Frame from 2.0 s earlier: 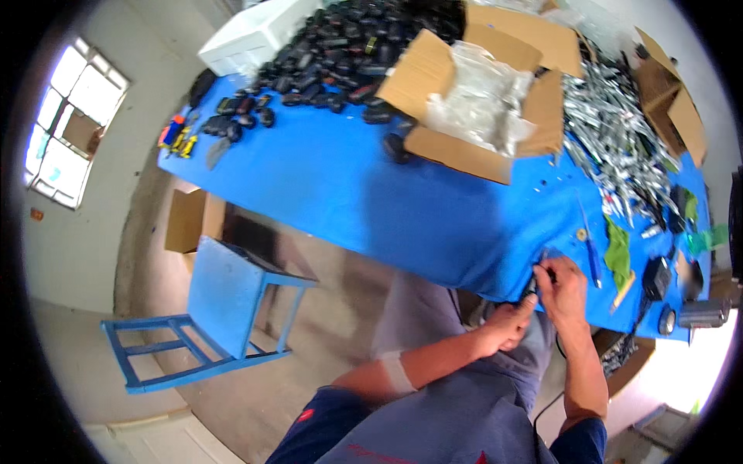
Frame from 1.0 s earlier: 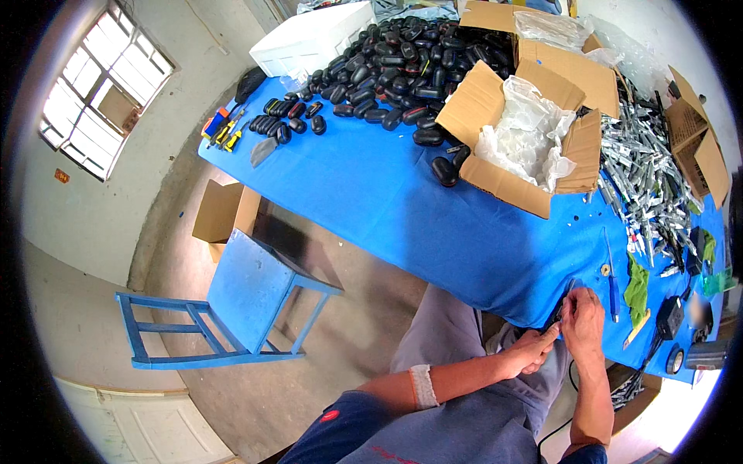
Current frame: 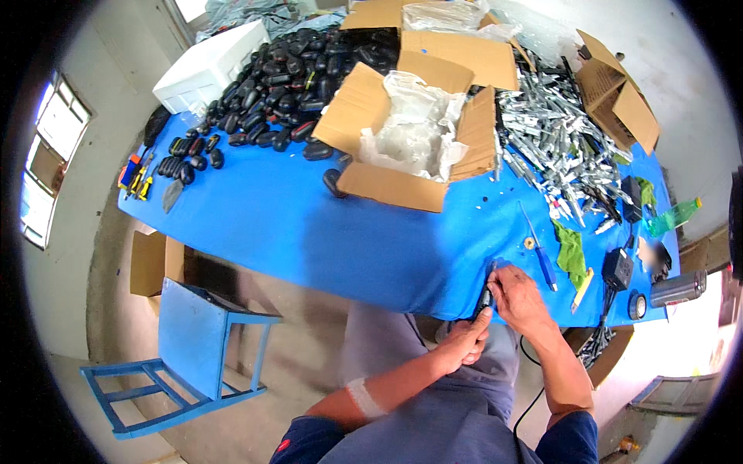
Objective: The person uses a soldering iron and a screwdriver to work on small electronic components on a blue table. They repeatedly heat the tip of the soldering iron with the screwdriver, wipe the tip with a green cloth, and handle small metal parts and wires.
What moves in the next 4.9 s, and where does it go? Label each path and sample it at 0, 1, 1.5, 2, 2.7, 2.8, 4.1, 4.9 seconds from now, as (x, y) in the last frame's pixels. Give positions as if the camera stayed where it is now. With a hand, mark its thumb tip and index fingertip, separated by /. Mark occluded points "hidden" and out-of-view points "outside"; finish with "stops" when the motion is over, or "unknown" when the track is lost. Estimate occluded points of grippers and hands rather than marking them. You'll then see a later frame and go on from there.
blue-handled screwdriver: (540, 252) (540, 252) (540, 252) (544, 253) (560, 319) (557, 321) (543, 330) (546, 310)
right hand: (493, 286)/(496, 281) (551, 133)/(541, 136) (552, 301)/(562, 289) (546, 290)/(557, 277) (576, 329)/(576, 327) (574, 333)/(575, 331) (561, 332)/(562, 340) (578, 291)/(574, 307)

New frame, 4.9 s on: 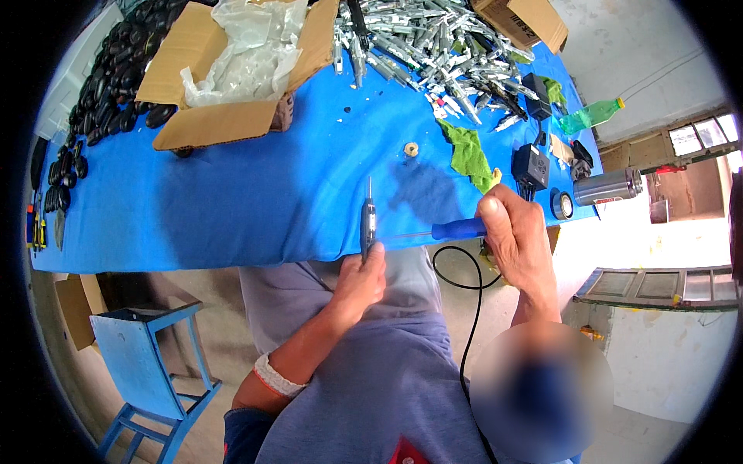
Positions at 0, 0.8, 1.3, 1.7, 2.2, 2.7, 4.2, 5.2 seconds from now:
right hand: (486, 199)/(485, 218) (478, 192)/(487, 204) (477, 194)/(476, 202) (477, 199)/(478, 200) (477, 203)/(480, 205) (478, 198)/(485, 202) (480, 208)/(483, 208) (482, 215)/(484, 210)

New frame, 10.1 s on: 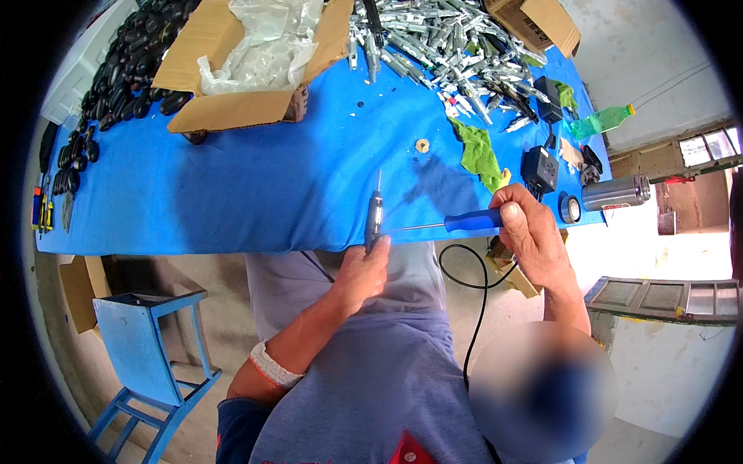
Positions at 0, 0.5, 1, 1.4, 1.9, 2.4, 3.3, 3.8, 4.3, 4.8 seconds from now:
blue-handled screwdriver: (452, 223) (452, 222) (449, 223) (452, 223) (452, 224) (454, 221) (453, 161) stops
right hand: (498, 211)/(499, 213) (502, 203)/(495, 207) (496, 209)/(490, 214) (496, 213)/(494, 213) (492, 214)/(492, 214) (491, 214)/(488, 205) (463, 184)/(475, 174) (389, 233)/(395, 230) (388, 234)/(394, 232) (416, 189)/(419, 185)

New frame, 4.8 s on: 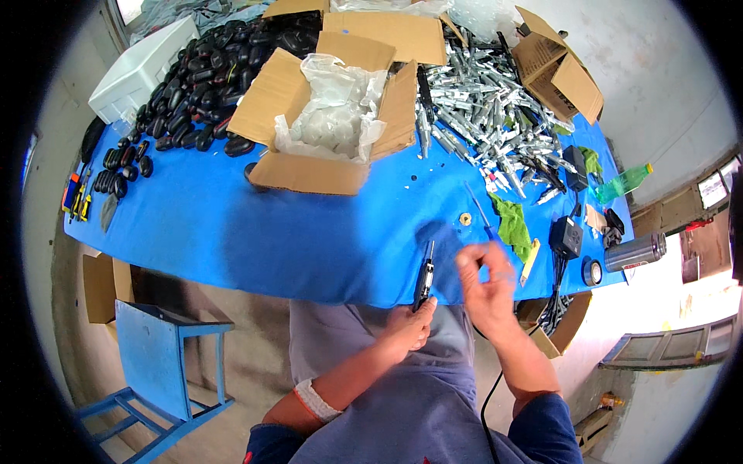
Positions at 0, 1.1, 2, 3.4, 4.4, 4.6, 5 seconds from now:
black and silver motor unit with metal tip: (424, 284) (421, 282) (435, 302) (425, 298) (461, 216) (458, 227) (455, 205)
thin metal shaft: hidden hidden hidden (432, 271) (474, 38) outside outside
left hand: (433, 299)/(423, 323) (427, 303)/(417, 325) (439, 319)/(425, 342) (433, 310)/(423, 329) (461, 239)/(443, 256) (460, 241)/(438, 259) (457, 225)/(437, 246)
right hand: (461, 258)/(463, 256) (465, 221)/(458, 234) (444, 254)/(441, 275) (432, 296)/(441, 276) (474, 27)/(469, 40) outside/(425, 4) outside/(381, 2)

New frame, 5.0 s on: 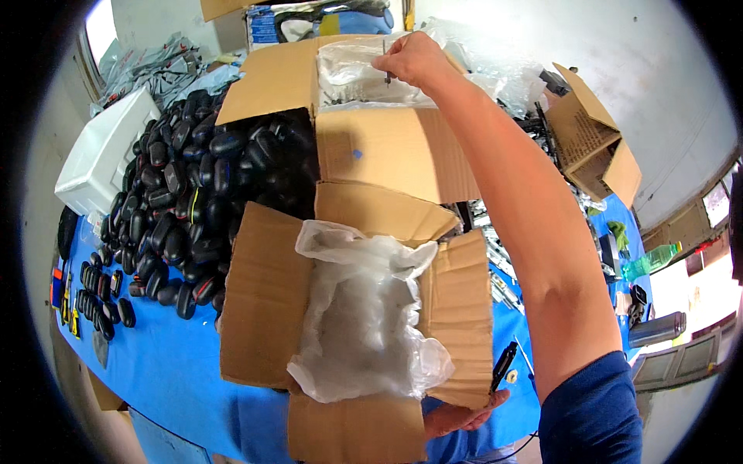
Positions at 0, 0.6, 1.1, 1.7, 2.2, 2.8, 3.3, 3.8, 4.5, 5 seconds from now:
black and silver motor unit with metal tip: (503, 367) (487, 365) (513, 387) hidden hidden hidden hidden hidden hidden hidden
dark grey motor unit with metal tip: hidden hidden hidden hidden hidden hidden (560, 204) (594, 208) (547, 386) (510, 400)
left hand: (507, 393)/(485, 411) (493, 392)/(474, 411) (493, 419)/(475, 430) (490, 413)/(477, 428) (488, 407)/(474, 422) (486, 409)/(473, 424) (488, 411)/(472, 427) (485, 408)/(474, 423) (491, 395)/(485, 416) (510, 415)/(501, 416)
right hand: (377, 67)/(394, 70) (539, 317)/(542, 303) (545, 380)/(539, 369) (676, 175)/(667, 174) (551, 358)/(550, 355) (588, 246)/(588, 241) (563, 212)/(567, 210) (590, 213)/(590, 206) (569, 371)/(553, 376) (529, 387)/(515, 395)

